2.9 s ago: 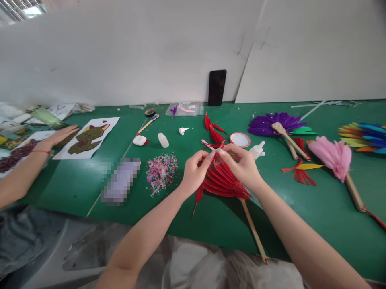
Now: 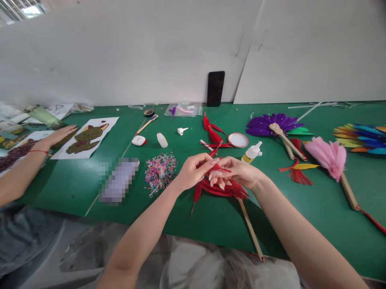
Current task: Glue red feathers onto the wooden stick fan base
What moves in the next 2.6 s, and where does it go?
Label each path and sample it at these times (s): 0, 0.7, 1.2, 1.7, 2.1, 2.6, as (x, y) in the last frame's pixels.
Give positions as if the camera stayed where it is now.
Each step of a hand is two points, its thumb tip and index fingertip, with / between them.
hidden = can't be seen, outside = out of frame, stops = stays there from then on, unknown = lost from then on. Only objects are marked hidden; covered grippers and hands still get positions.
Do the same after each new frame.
small red feather: (216, 166) (207, 155) (205, 156) (202, 156) (211, 153) (213, 157)
left hand: (217, 161)/(213, 170) (206, 147)/(202, 161) unknown
right hand: (216, 175)/(214, 178) (205, 173)/(204, 177) (159, 155)/(164, 161) (195, 144)/(185, 142) (214, 147)/(210, 143) (216, 148)/(214, 145)

